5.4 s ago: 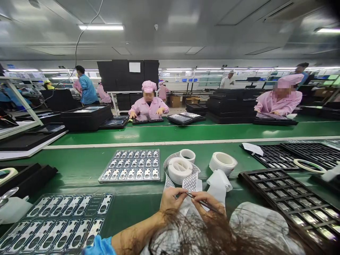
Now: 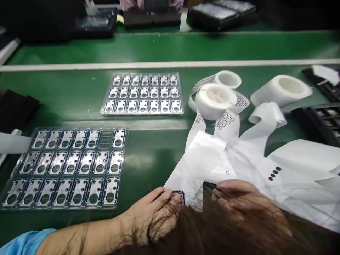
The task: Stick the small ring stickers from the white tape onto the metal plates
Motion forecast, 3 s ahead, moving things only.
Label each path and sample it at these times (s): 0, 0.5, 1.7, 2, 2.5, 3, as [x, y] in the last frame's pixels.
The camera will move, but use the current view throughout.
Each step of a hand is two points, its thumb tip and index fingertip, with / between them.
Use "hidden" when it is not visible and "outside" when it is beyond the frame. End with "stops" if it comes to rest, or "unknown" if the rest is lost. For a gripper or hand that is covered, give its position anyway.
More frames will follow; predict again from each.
metal plate with blue rim: [177, 198] [175, 205] hidden hidden hidden hidden
black tweezers: [214, 186] [237, 135] [224, 133] [225, 133] [227, 130] [227, 126]
white tape strip with black ring stickers: [226, 121] [232, 117] [220, 116] stops
left hand: [176, 223]/[181, 209] [196, 125]/[196, 111] [194, 122]/[196, 118] [194, 125]/[197, 116] [194, 123]/[198, 118] [196, 125]/[200, 120]
right hand: [221, 199]/[230, 205] [220, 127]/[223, 129] [209, 127]/[211, 130] [210, 127]/[211, 131] [211, 125]/[211, 128] [214, 119]/[211, 123]

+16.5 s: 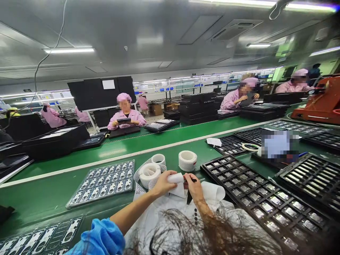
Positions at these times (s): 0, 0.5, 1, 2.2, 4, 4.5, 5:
black tweezers: [191, 179] [188, 181] [185, 183] [181, 189] outside outside outside
curled white backing tape strip: [176, 180] [176, 185] [174, 188] hidden hidden hidden hidden
left hand: [175, 186]/[177, 174] [174, 177]/[175, 176] [175, 180]/[174, 177] [168, 183]/[170, 182] outside outside outside

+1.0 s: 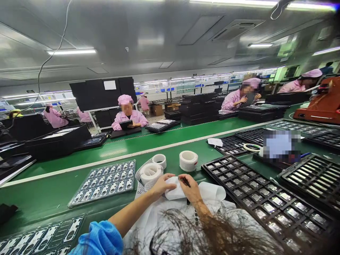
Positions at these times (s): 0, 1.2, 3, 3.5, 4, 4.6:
black tweezers: [186, 183] [182, 189] outside outside outside outside
left hand: [175, 180]/[175, 177] [168, 183]/[170, 182] outside outside outside outside
right hand: [181, 181]/[178, 179] [169, 187]/[170, 188] outside outside unknown

